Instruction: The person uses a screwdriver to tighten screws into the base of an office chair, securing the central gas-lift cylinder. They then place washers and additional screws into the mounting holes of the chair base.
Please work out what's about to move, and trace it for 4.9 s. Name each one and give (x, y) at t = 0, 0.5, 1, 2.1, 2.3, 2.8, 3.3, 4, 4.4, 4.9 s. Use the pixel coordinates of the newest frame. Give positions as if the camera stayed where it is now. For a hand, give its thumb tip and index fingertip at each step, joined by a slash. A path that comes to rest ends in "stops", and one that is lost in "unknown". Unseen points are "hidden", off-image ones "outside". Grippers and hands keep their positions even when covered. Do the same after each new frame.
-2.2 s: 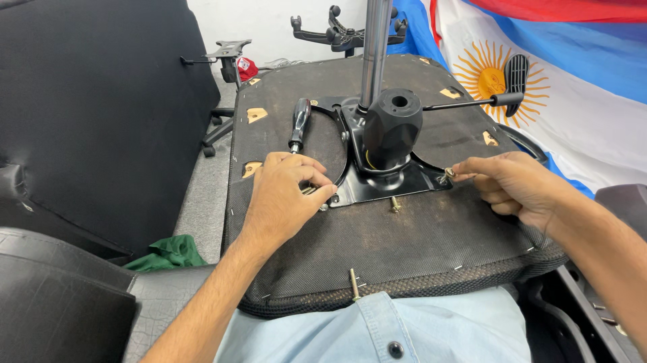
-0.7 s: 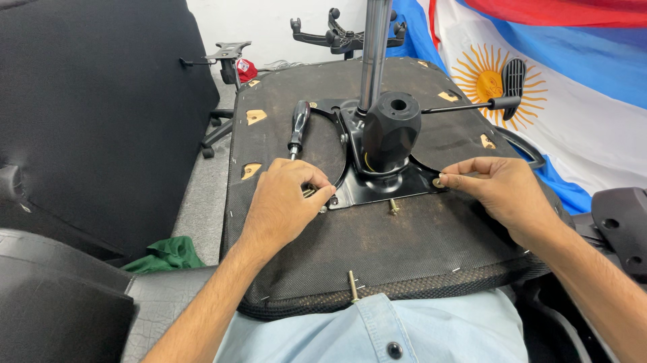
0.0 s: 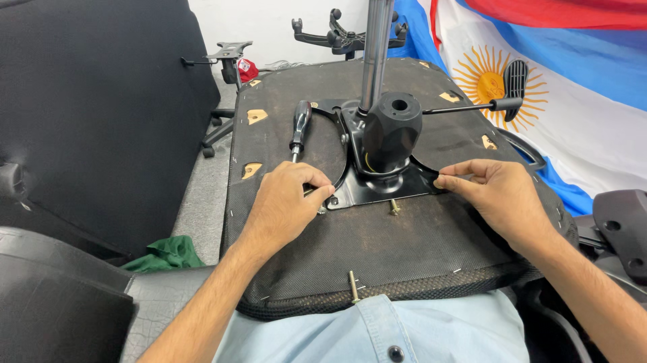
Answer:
brass screw with washer: (438, 182) (440, 183) (438, 180) (448, 178) (447, 178) (445, 178) (451, 180) (448, 181) (438, 185) (417, 192)
left hand: (329, 190)/(327, 194) (333, 192)/(328, 196) (332, 189)/(327, 194) (433, 196)/(431, 190) (439, 190)/(431, 188) (444, 186)/(428, 185) (442, 188)/(428, 177) (439, 182)/(431, 183) (431, 191)/(425, 183) (412, 191)/(410, 190)
right hand: (443, 182)/(445, 178) (446, 183)/(453, 176) (442, 182)/(450, 173) (450, 185)/(451, 168) (452, 185)/(452, 169) (452, 185)/(449, 167) (456, 188)/(454, 172) (459, 191)/(449, 177) (444, 193)/(440, 191) (424, 197)/(421, 201)

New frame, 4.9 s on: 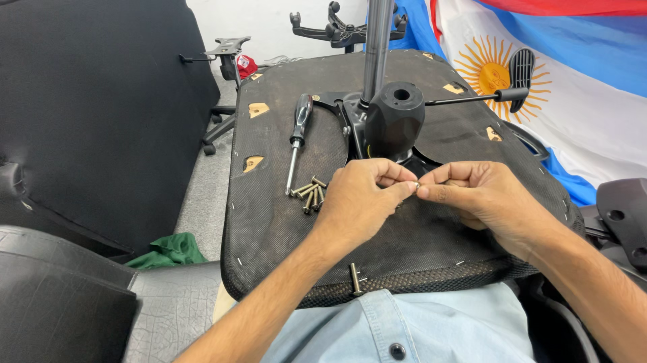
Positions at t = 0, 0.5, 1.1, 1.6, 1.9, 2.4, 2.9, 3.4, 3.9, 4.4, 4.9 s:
brass screw with washer: (418, 186) (450, 169) (445, 174) (446, 174) (443, 177) (444, 176) (443, 176) (443, 176) (442, 175) (443, 175) (447, 171)
left hand: (413, 185)/(411, 184) (333, 210)/(321, 178) (338, 205)/(330, 184) (340, 205)/(333, 182) (338, 204)/(338, 189) (334, 206)/(337, 184) (334, 206)/(338, 184) (333, 203)/(332, 177) (334, 207)/(329, 176) (335, 197)/(333, 164) (435, 186)/(428, 184)
right hand: (425, 191)/(422, 195) (462, 165)/(488, 174) (456, 167)/(479, 173) (454, 168)/(470, 178) (453, 171)/(460, 184) (454, 172)/(451, 177) (452, 178)/(449, 172) (451, 179)/(447, 167) (446, 179)/(451, 165) (444, 181)/(451, 167) (445, 178)/(444, 159)

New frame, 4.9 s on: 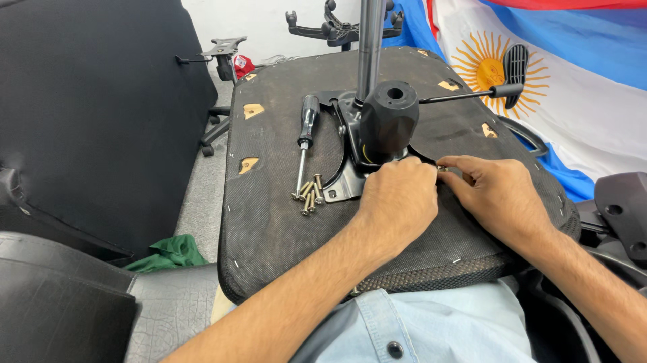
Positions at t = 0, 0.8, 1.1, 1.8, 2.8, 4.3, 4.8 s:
brass screw with washer: (443, 168) (451, 167) (452, 170) (459, 163) (442, 166) (420, 188) (424, 181)
left hand: (431, 184)/(425, 181) (451, 176)/(433, 176) (451, 186)/(428, 171) (450, 183)/(434, 179) (427, 153)/(432, 150) (423, 175)/(436, 174) (417, 176)/(429, 165)
right hand: (441, 175)/(440, 157) (457, 171)/(458, 163) (464, 170)/(463, 165) (464, 170)/(461, 165) (455, 172)/(445, 167) (425, 193)/(427, 204) (425, 187)/(426, 191)

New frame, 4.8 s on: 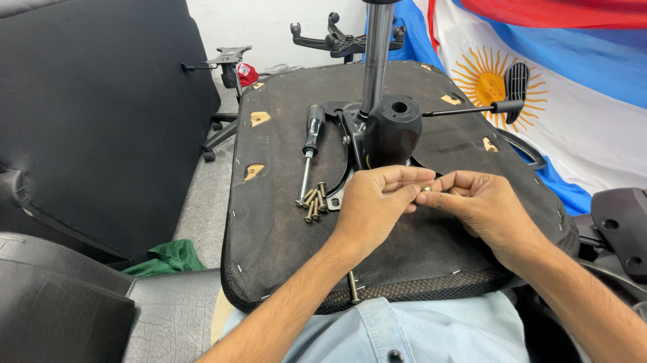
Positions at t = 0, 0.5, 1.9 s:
left hand: (419, 184)/(430, 174) (415, 205)/(425, 182) (338, 169)/(338, 162)
right hand: (426, 195)/(426, 199) (427, 198)/(424, 208) (453, 173)/(465, 190)

